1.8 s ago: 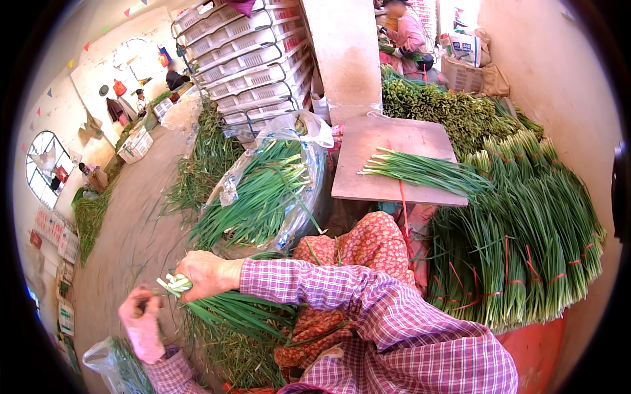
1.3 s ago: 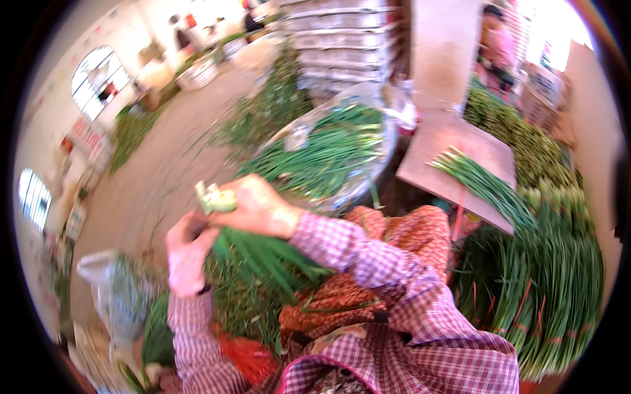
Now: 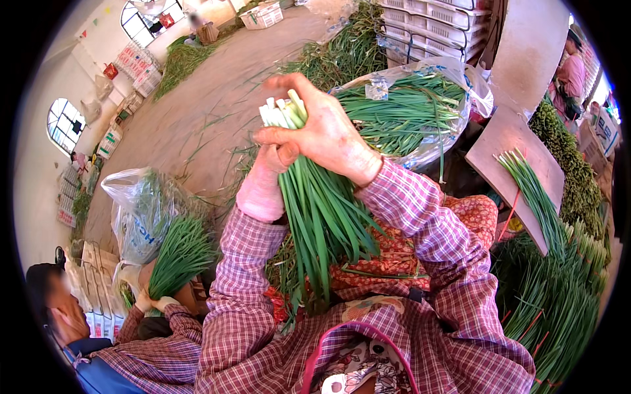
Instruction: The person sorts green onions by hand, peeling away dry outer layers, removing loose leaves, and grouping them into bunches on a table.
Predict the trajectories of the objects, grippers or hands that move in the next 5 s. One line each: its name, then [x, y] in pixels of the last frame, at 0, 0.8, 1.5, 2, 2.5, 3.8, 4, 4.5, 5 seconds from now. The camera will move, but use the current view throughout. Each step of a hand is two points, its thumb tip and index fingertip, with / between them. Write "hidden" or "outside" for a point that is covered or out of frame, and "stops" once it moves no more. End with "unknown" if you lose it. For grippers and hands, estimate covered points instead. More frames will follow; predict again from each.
bunch of green onions: [311, 187] [291, 208] [242, 190] [188, 180] [270, 184] [440, 80] [533, 72] [558, 175] [529, 181]
left hand: [284, 137]/[305, 109] [263, 125]/[268, 109] [143, 123]/[151, 116] [139, 124]/[145, 120] [229, 113]/[240, 90] [465, 27]/outside outside [505, 252]/[522, 241] [491, 256]/[502, 247]
right hand: [258, 133]/[266, 101] [222, 127]/[214, 93] [316, 210]/[303, 183] [334, 155]/[333, 154] [280, 150]/[293, 150] [371, 116]/[422, 47] [488, 84]/[526, 36] [549, 183]/[559, 156] [523, 193]/[539, 165]

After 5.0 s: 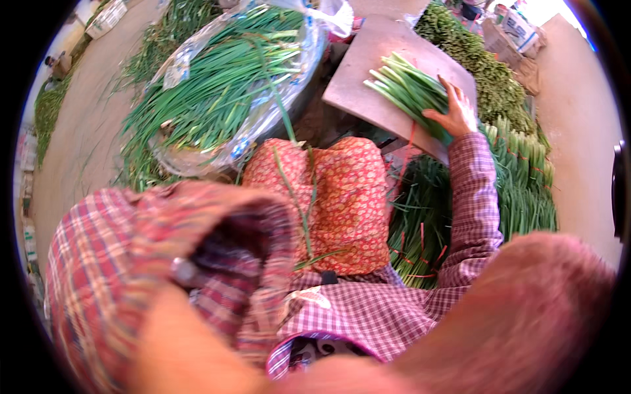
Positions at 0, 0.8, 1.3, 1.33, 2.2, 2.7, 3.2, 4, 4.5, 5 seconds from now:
bunch of green onions: hidden hidden [246, 73] [246, 75] [196, 85] [54, 182] [90, 204] [110, 236] [112, 253] [126, 257]
clear plastic bag of green onions: [237, 89] [237, 89] [245, 66] [245, 66] [237, 76] stops
left hand: [387, 236]/[401, 220] [300, 113]/[300, 100] [272, 80]/[272, 23] [271, 81]/[272, 26] [192, 81]/[188, 50] unknown
right hand: [423, 113]/[439, 76] [347, 51]/[344, 40] [314, 10]/[312, 10] [317, 6]/[314, 7] [315, 21]/[311, 19] [140, 93]/[152, 29] [126, 230]/[125, 188] [83, 200]/[86, 168] [104, 134]/[105, 128] [120, 160]/[120, 137]

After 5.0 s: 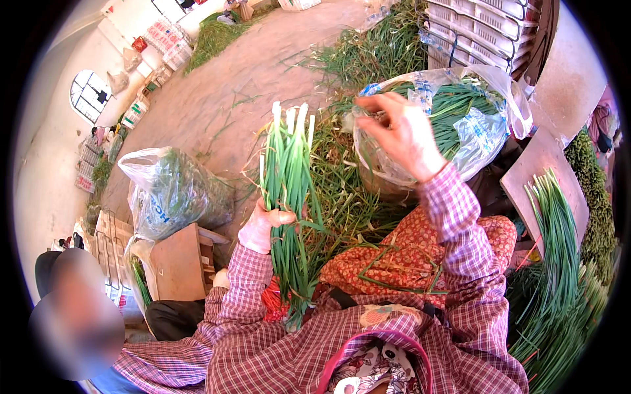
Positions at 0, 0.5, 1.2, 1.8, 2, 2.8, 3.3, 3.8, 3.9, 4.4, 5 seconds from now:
bunch of green onions: [288, 192] [299, 197] [302, 205] [307, 207] [317, 204] [314, 199] [307, 205] [300, 205] [302, 205] [276, 204] [279, 200]
left hand: [291, 215]/[296, 192] [303, 216]/[304, 194] [308, 225]/[305, 205] [306, 223]/[314, 199] [307, 220]/[321, 196] [296, 212]/[317, 198] [296, 224]/[322, 204] [293, 224]/[312, 207] [295, 226]/[309, 209] [281, 211]/[284, 200] [283, 205]/[291, 196]
right hand: [361, 122]/[367, 106] [349, 133]/[350, 126] [349, 114]/[353, 112] [327, 138]/[321, 144] [359, 107]/[347, 113] [315, 163]/[313, 143] [319, 170]/[318, 165] [319, 169]/[323, 171] [328, 158]/[329, 167] [330, 141]/[337, 132] [304, 160]/[308, 147]

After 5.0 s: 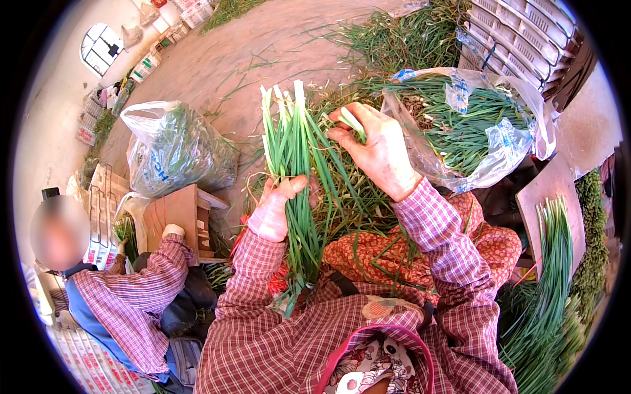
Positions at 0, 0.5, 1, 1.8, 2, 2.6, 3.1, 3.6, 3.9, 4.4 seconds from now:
bunch of green onions: [296, 172] [290, 169] [307, 171] [299, 172] [285, 175] [289, 172] [286, 177] [291, 180] [279, 185] [270, 182]
left hand: [301, 179]/[308, 170] [292, 168]/[305, 168] [327, 180]/[323, 169] [304, 181]/[310, 165] [289, 184]/[291, 166] [294, 177]/[292, 165] [297, 184]/[292, 168] [301, 193]/[298, 176] [289, 196]/[290, 187] [277, 180]/[283, 177]
right hand: [333, 134]/[339, 120] [327, 205]/[334, 195] [329, 123]/[352, 113] [384, 86]/[391, 82] [414, 72]/[430, 57] [452, 48]/[442, 37] [313, 127]/[321, 106] [318, 126]/[324, 113] [369, 60]/[380, 52] [405, 48]/[396, 51]

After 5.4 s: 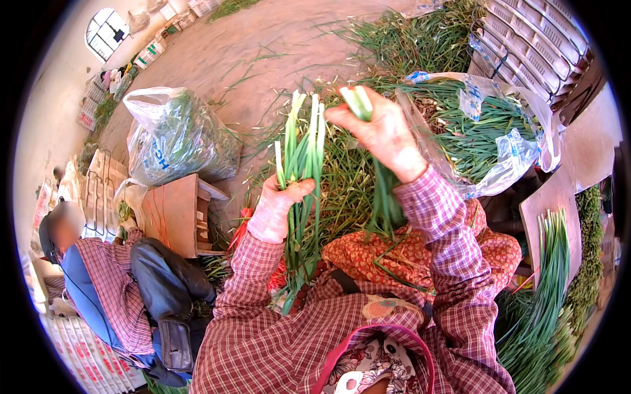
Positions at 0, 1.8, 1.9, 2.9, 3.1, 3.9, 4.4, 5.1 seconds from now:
bunch of green onions: [301, 182] [373, 170] [369, 171] [414, 131] [406, 144] [402, 155] [383, 165] [272, 111]
left hand: [308, 183]/[308, 171] [324, 141]/[333, 124] [328, 142]/[336, 126] [274, 170]/[264, 163] [253, 147]/[257, 139] [368, 134]/[349, 81] [401, 101]/[404, 80] [150, 22]/[148, 28]
right hand: [332, 113]/[347, 100] [326, 109]/[325, 99] [319, 113]/[317, 103] [419, 51]/[412, 50] [410, 72]/[408, 72] [405, 89]/[407, 85] [357, 72]/[371, 63] [389, 186]/[385, 177]

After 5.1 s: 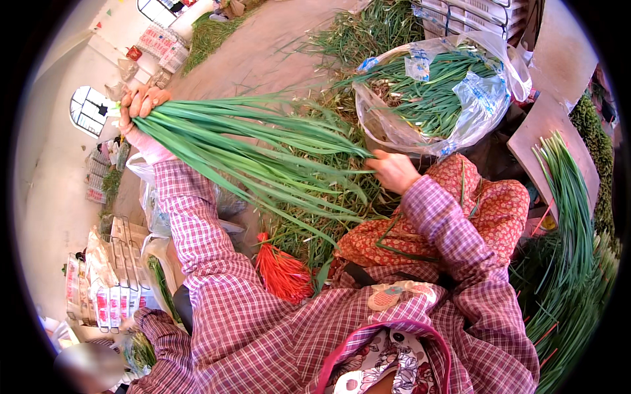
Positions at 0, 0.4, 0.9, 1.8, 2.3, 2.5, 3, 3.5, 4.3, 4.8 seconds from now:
bunch of green onions: [237, 143] [223, 142] [230, 146] [237, 147] [238, 150] [237, 151] [243, 149] [253, 151] [237, 135] [341, 119]
left hand: [123, 107]/[123, 111] [109, 118]/[113, 115] [100, 127]/[106, 121] [106, 130]/[113, 125] [111, 130]/[117, 125] [109, 131]/[115, 127] [121, 128]/[128, 122] [159, 132]/[175, 128] [177, 70]/[184, 67] [423, 131]/[438, 100]
right hand: [373, 174]/[367, 167] [392, 130]/[393, 128] [355, 147]/[356, 144] [332, 134]/[333, 127] [333, 138]/[338, 131] [331, 142]/[336, 130] [343, 143]/[343, 133] [359, 108]/[347, 105] [377, 177]/[381, 170] [383, 143]/[381, 112]

